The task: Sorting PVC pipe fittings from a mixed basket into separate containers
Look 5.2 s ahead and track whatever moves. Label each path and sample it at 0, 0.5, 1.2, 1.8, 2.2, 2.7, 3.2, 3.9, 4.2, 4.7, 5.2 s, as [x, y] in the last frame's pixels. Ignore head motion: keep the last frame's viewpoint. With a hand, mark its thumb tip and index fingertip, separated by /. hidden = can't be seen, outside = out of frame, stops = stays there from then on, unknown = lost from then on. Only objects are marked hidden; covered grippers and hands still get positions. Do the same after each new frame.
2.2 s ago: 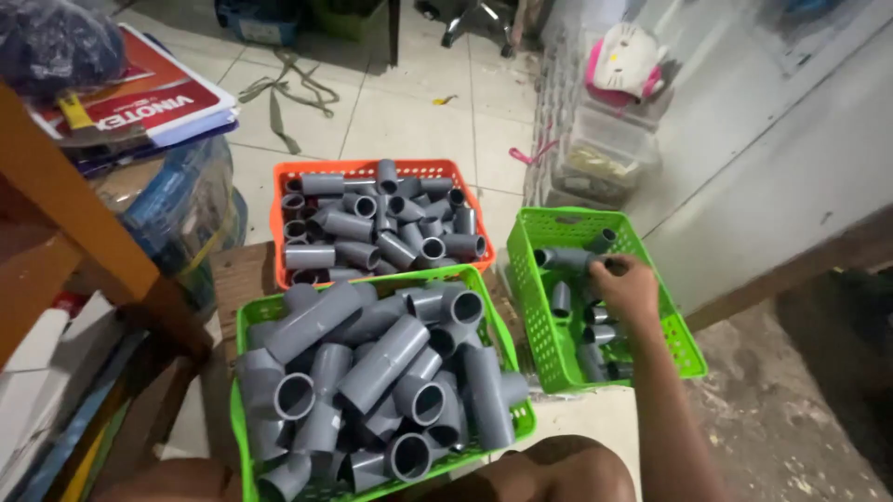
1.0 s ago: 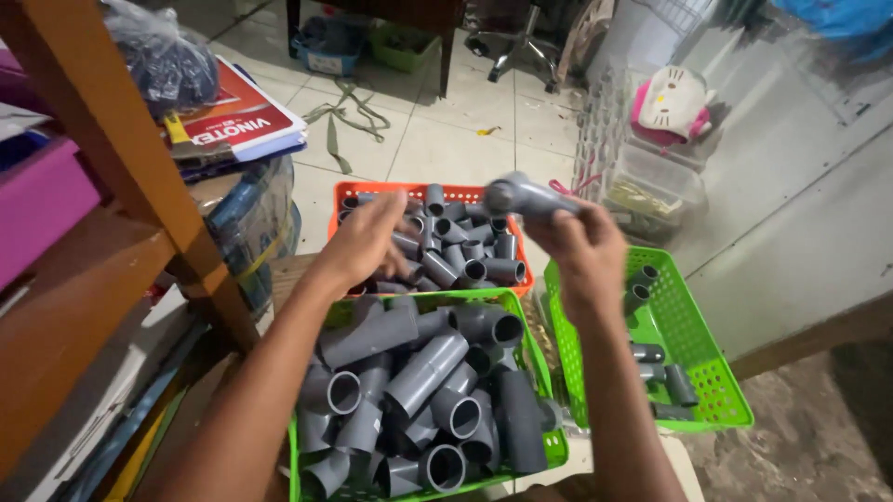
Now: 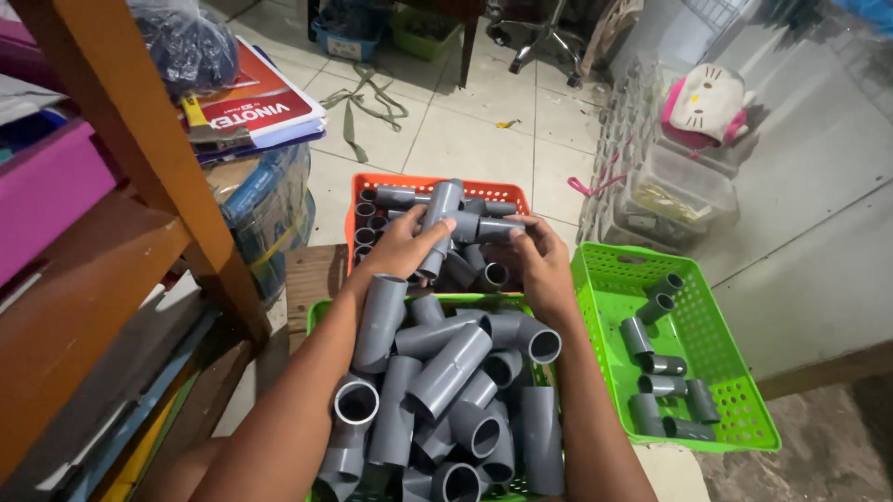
large grey PVC tee: [444, 226] [441, 216] [500, 229] [502, 223] [505, 228] [503, 230] [511, 222] [516, 222] [515, 226] [532, 206] [445, 353]
left hand: [455, 225]/[446, 222] [451, 222]/[445, 214] [466, 258]/[464, 228] [456, 238]/[455, 227] [456, 241]/[455, 233] [461, 242]/[458, 230] [444, 210]/[452, 219] [372, 167]/[391, 165] [343, 217]/[354, 215] [381, 335]/[370, 290] [355, 323]/[357, 287]
right hand: [501, 237]/[497, 219] [496, 236]/[502, 206] [515, 225]/[514, 224] [532, 222]/[525, 226] [526, 221]/[517, 230] [524, 221]/[517, 233] [526, 223]/[525, 226] [535, 218]/[541, 216] [532, 217]/[538, 216] [550, 205]/[552, 200] [481, 396]/[497, 321]

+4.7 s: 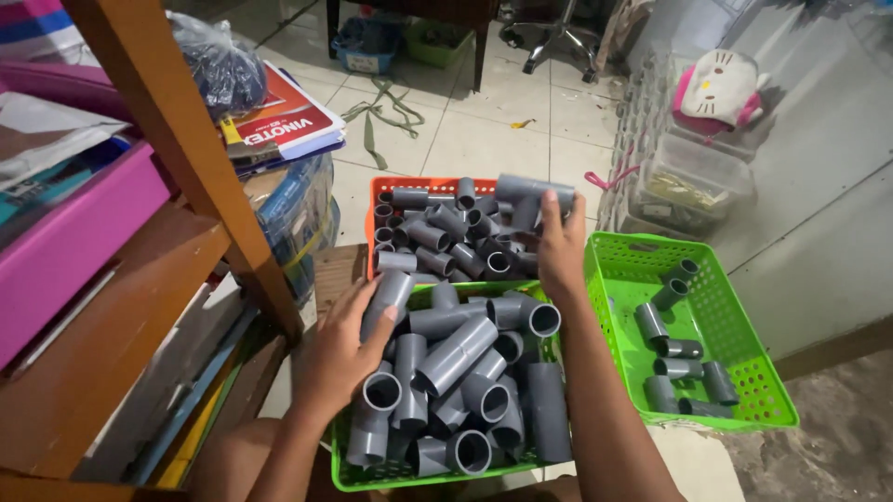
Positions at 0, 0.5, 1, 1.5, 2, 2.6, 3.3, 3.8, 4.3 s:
large grey PVC tee: [533, 195] [445, 321] [398, 354] [382, 369] stops
large grey PVC tee: [385, 305] [382, 292] [382, 289] [385, 303] [389, 325] stops
small grey PVC coupling: [670, 293] [670, 293] [670, 293] [670, 293] [670, 293] [644, 298] [501, 198] [425, 194] hidden
small grey PVC coupling: [650, 321] [650, 321] [650, 321] [650, 321] [650, 321] [614, 289] [543, 226] hidden hidden
left hand: [393, 317]/[382, 277] [368, 305]/[370, 273] [353, 308]/[379, 279] [365, 306]/[371, 278] [364, 292]/[379, 294] [442, 222]/[455, 220] [521, 212]/[501, 196] [433, 212]/[420, 188] [433, 211]/[424, 224]
right hand: [549, 193]/[552, 188] [475, 358]/[486, 290] [454, 416]/[443, 341] [681, 363]/[706, 326] [642, 302]/[688, 272] [637, 318]/[650, 286] [529, 227]/[537, 191] [592, 266]/[591, 233] [616, 347]/[614, 314]

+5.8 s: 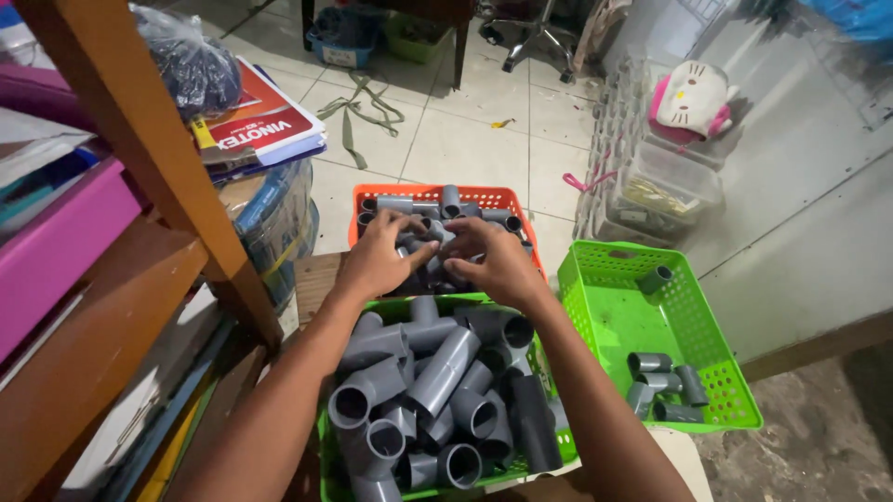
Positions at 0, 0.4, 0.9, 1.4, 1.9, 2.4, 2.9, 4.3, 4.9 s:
small grey PVC coupling: [654, 279] [656, 282] [658, 285] [550, 221] hidden hidden hidden hidden hidden
small dark grey PVC coupling: [649, 363] [649, 363] [649, 363] [649, 363] [649, 363] [649, 363] [642, 367] [462, 252] [413, 221]
small grey PVC coupling: [659, 381] [659, 381] [659, 381] hidden hidden hidden hidden [506, 274] hidden
left hand: [437, 247]/[422, 234] [432, 247]/[421, 232] [433, 248]/[421, 231] [433, 250]/[420, 231] [437, 253]/[421, 232] [435, 247]/[422, 232] [431, 243]/[422, 233] [453, 258]/[461, 240] [415, 239]/[407, 213]
right hand: [450, 270]/[449, 228] [636, 248]/[642, 237] [648, 293]/[662, 270] [566, 223]/[575, 211] [557, 285]/[557, 244] [633, 402]/[631, 360] [629, 384]/[631, 357] [530, 249]/[506, 242] [544, 244]/[564, 200]

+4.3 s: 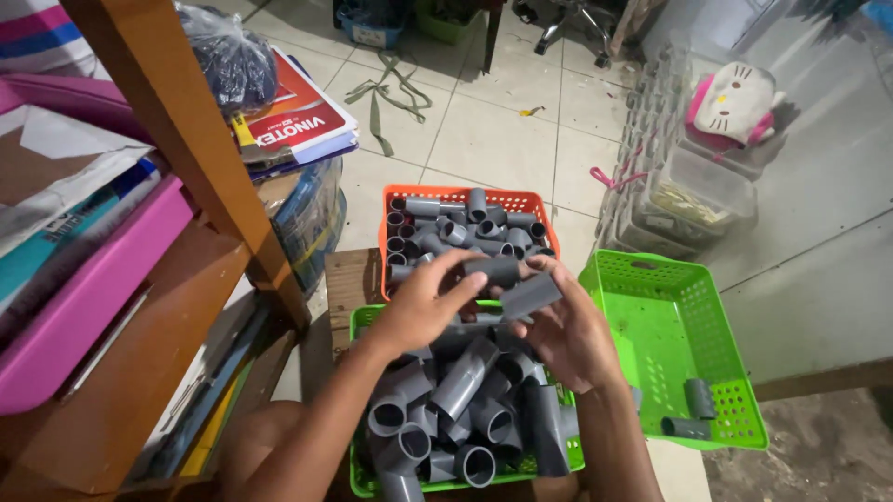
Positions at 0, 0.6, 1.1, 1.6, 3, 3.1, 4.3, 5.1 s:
small dark grey PVC coupling: [490, 272] [441, 228] [441, 238] [434, 240] hidden hidden hidden hidden
small grey PVC coupling: [699, 399] [699, 399] [699, 399] [699, 399] [692, 385] [691, 388] [626, 383] [653, 364]
small dark grey PVC coupling: [685, 428] [685, 428] [685, 428] [670, 418] [422, 248] [425, 249] [420, 257] [420, 257]
left hand: [481, 276]/[488, 255] [442, 243]/[436, 217] [446, 253]/[433, 225] [448, 255]/[435, 222] [421, 252]/[420, 216] [422, 260]/[423, 222] [478, 338]/[478, 307] [480, 343]/[485, 308]
right hand: [554, 270]/[532, 260] [568, 261]/[592, 218] [629, 399]/[652, 392] [632, 423]/[645, 400] [690, 389]/[702, 362] [685, 397]/[693, 366] [614, 402]/[619, 387] [634, 380]/[648, 362]

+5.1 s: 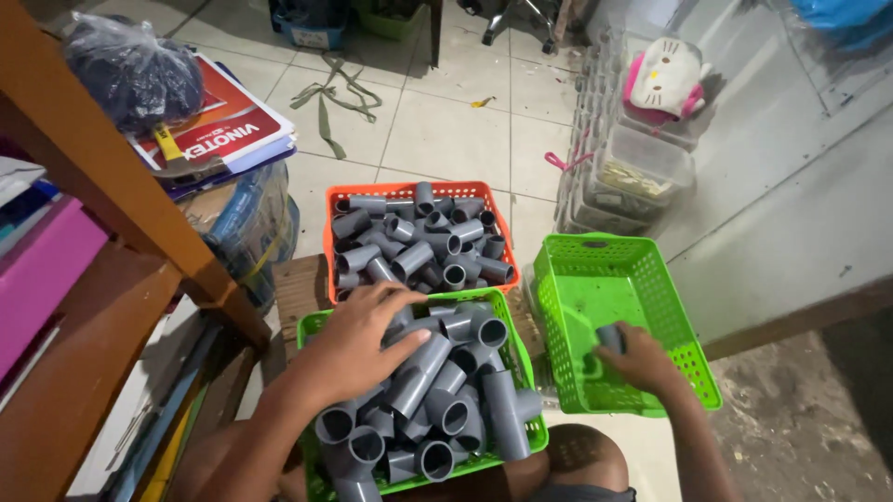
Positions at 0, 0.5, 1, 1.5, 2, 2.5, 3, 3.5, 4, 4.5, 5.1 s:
large grey PVC tee: [419, 374] [419, 374] [419, 374] [419, 374] [419, 374] [403, 388] [413, 384] [446, 294] [405, 233] [392, 223] [412, 226]
small grey PVC coupling: [610, 339] [462, 234] hidden hidden hidden hidden hidden hidden hidden hidden hidden
left hand: [423, 338]/[427, 301] [409, 345]/[408, 315] [408, 247]/[404, 207] [420, 247]/[417, 220] [406, 247]/[394, 212] [407, 283]/[403, 256] [397, 272]/[398, 257] [420, 298]/[435, 270] [398, 230]/[402, 231] [386, 223]/[387, 222] [399, 221]/[400, 229]
right hand: [593, 356]/[607, 338] [453, 251]/[457, 211] [418, 247]/[413, 209] [379, 285]/[360, 236] [402, 342]/[395, 286] [414, 410]/[399, 359] [417, 410]/[398, 365] [462, 294]/[458, 282] [442, 250]/[452, 225] [457, 247]/[467, 224] [452, 253]/[459, 231]

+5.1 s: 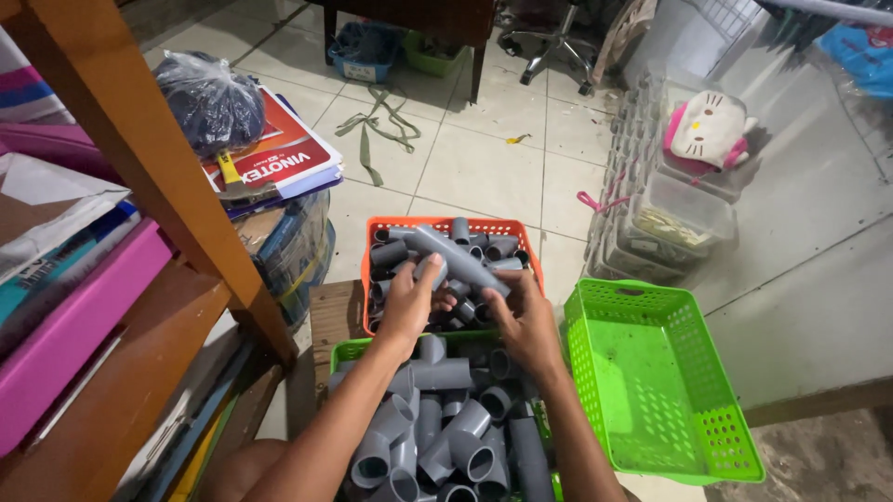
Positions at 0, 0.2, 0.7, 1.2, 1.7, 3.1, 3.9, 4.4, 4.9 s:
small grey PVC coupling: hidden hidden hidden hidden hidden [480, 278] [497, 263] [503, 267] [496, 269]
left hand: [438, 256]/[436, 262] [450, 262]/[449, 276] [446, 271]/[428, 236] [458, 273]/[470, 251] [440, 273]/[462, 243] [466, 286]/[454, 248] [451, 281]/[447, 250] [445, 286]/[443, 245] [446, 291]/[431, 243]
right hand: [488, 291]/[496, 270] [496, 288]/[500, 262] [489, 290]/[478, 259] [485, 280]/[466, 250] [469, 278]/[470, 233] [493, 277]/[494, 254] [506, 274]/[509, 255] stops

